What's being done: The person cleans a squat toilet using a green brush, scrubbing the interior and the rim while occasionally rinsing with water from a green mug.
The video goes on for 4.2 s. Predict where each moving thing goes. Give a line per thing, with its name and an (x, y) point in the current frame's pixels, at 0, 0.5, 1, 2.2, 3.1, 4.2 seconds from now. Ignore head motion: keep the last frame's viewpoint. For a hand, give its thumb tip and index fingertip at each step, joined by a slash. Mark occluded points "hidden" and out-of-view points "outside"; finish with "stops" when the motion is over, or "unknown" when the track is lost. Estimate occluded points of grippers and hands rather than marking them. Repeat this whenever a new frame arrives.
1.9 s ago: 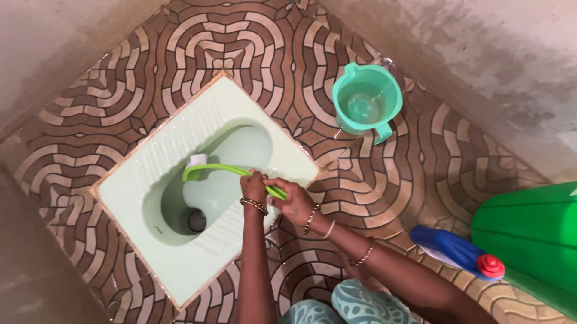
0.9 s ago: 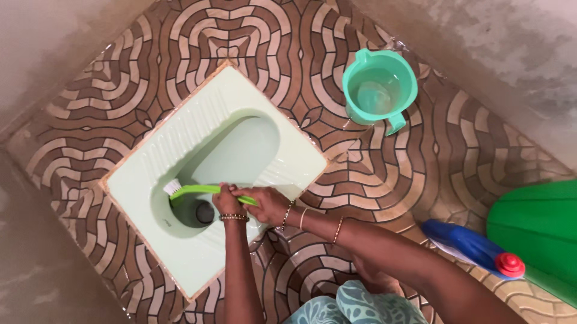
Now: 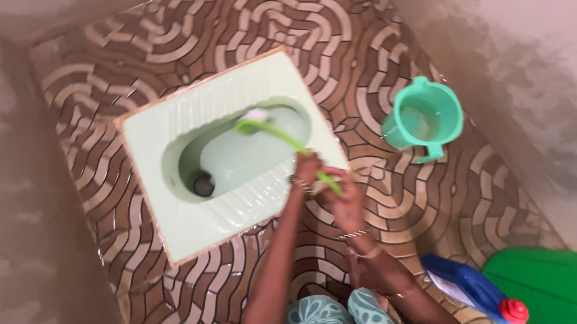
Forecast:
green toilet brush: (293, 142) (323, 141) (313, 153) (257, 172) (294, 148) (303, 159)
left hand: (324, 161)/(320, 162) (339, 130)/(350, 129) (355, 155)/(346, 136) (289, 145)/(282, 151) (319, 126)/(313, 119) (307, 164)/(299, 153)
right hand: (324, 183)/(325, 170) (356, 174)/(350, 150) (357, 139)/(359, 130) (251, 102)/(270, 124) (294, 89)/(300, 97) (269, 182)/(269, 173)

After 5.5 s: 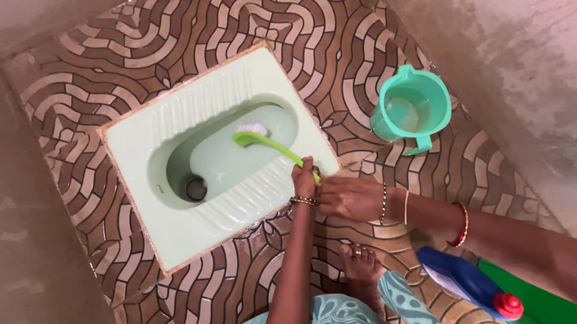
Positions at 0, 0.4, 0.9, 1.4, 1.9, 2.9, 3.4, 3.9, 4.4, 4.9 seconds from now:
green toilet brush: (290, 155) (306, 122) (316, 128) (273, 134) (307, 121) (301, 156) (298, 156) (275, 149) (309, 151) (299, 159)
left hand: (312, 158)/(312, 159) (330, 122)/(328, 127) (338, 136)/(336, 142) (289, 131)/(283, 132) (333, 124)/(332, 132) (321, 174)/(311, 173) (313, 173)/(308, 171) (297, 155)/(292, 157) (325, 165)/(320, 168) (311, 176)/(307, 179)
right hand: (332, 214)/(325, 209) (354, 165)/(350, 161) (355, 187)/(349, 184) (314, 188)/(302, 183) (360, 173)/(346, 165) (295, 244)/(306, 233) (300, 245)/(302, 238) (316, 221)/(326, 214) (322, 238)/(327, 231) (282, 249)/(290, 238)

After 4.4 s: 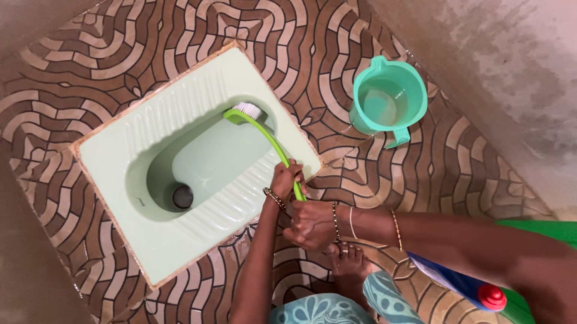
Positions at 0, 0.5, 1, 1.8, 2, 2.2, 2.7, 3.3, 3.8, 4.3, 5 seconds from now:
green toilet brush: (280, 153) (271, 163) (267, 164) (268, 165) (261, 164) (261, 162) (268, 160) (266, 160) (268, 152) (267, 173) (252, 157)
left hand: (299, 165)/(295, 169) (287, 178)/(283, 181) (290, 181)/(286, 186) (294, 176)/(287, 180) (288, 173)/(282, 179) (288, 175)/(283, 181) (295, 175)/(292, 182) (293, 166)/(295, 174) (302, 156)/(297, 168) (295, 179)/(291, 187) (279, 158)/(276, 158)
right hand: (298, 240)/(303, 233) (258, 257)/(265, 245) (263, 262)/(266, 252) (272, 250)/(266, 241) (270, 252)/(266, 245) (276, 251)/(269, 244) (291, 251)/(289, 245) (293, 248)/(292, 242) (303, 239)/(288, 232) (273, 263)/(265, 255) (297, 235)/(292, 227)

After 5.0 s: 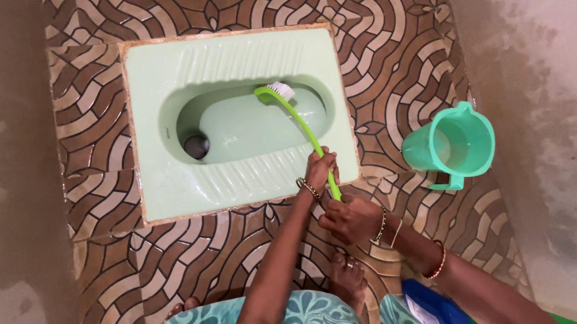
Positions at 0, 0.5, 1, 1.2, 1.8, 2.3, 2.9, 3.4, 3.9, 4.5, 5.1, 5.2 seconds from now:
green toilet brush: (314, 142) (330, 154) (322, 160) (320, 157) (307, 146) (231, 140) (309, 134) (229, 139) (249, 105) (314, 123) (375, 136) (363, 142)
left hand: (333, 154)/(330, 153) (345, 168)/(335, 173) (341, 173)/(332, 179) (338, 172)/(330, 180) (325, 150)/(325, 159) (244, 135)/(245, 140) (323, 134)/(320, 139) (234, 128)/(239, 133) (265, 101)/(268, 108) (315, 124)/(313, 130) (372, 135)/(366, 139) (360, 138)/(350, 141)
right hand: (332, 235)/(332, 225) (310, 239)/(310, 227) (289, 237)/(295, 231) (281, 229)/(289, 223) (302, 241)/(301, 228) (258, 211)/(259, 209) (341, 196)/(335, 173) (293, 163)/(271, 149) (308, 142)/(298, 129) (359, 180)/(348, 170) (405, 196)/(405, 178) (369, 195)/(374, 170)

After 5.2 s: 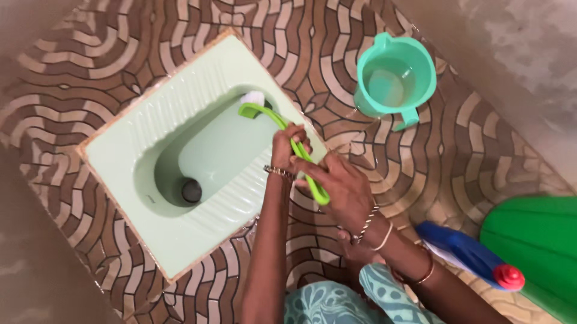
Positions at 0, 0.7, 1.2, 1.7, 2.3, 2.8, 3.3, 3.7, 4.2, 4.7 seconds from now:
green toilet brush: (289, 133) (270, 170) (267, 170) (273, 164) (284, 148) (270, 135) (301, 133) (288, 148) (208, 172) (265, 155)
left hand: (298, 124)/(291, 132) (275, 186)/(273, 185) (277, 180)/(275, 180) (284, 169)/(283, 167) (292, 146)/(294, 151) (278, 129)/(277, 136) (306, 134)/(307, 140) (297, 153)/(298, 156) (212, 164)/(215, 168) (274, 153)/(273, 152)
right hand: (300, 187)/(293, 163) (247, 268)/(249, 254) (259, 260)/(254, 251) (282, 249)/(274, 240) (300, 218)/(301, 213) (322, 167)/(313, 156) (340, 210)/(324, 204) (301, 208)/(307, 176) (245, 187)/(242, 175) (298, 190)/(296, 181)

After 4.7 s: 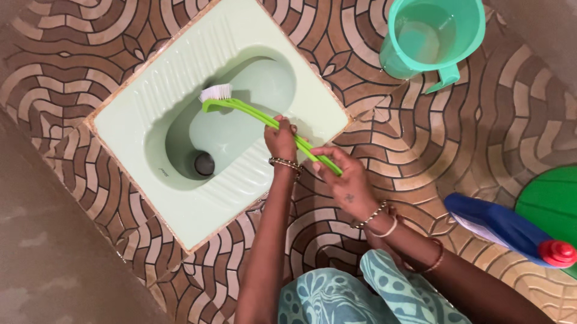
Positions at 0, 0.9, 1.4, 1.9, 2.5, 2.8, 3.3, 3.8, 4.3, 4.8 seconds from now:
green toilet brush: (272, 122) (276, 111) (260, 166) (212, 150) (233, 121) (198, 132) (214, 136) (180, 168) (184, 142) (205, 130)
left hand: (282, 118)/(281, 116) (291, 103)/(286, 111) (250, 153)/(258, 151) (208, 139)/(208, 140) (245, 118)/(243, 125) (198, 126)/(205, 129) (213, 130)/(216, 136) (194, 150)/(198, 154) (201, 126)/(200, 125) (220, 121)/(220, 124)
right hand: (310, 164)/(309, 153) (333, 154)/(327, 151) (294, 189)/(290, 163) (258, 174)/(248, 148) (290, 146)/(286, 113) (281, 176)/(270, 142) (278, 168)/(270, 135) (212, 185)/(211, 177) (213, 151)/(213, 135) (224, 142)/(218, 133)

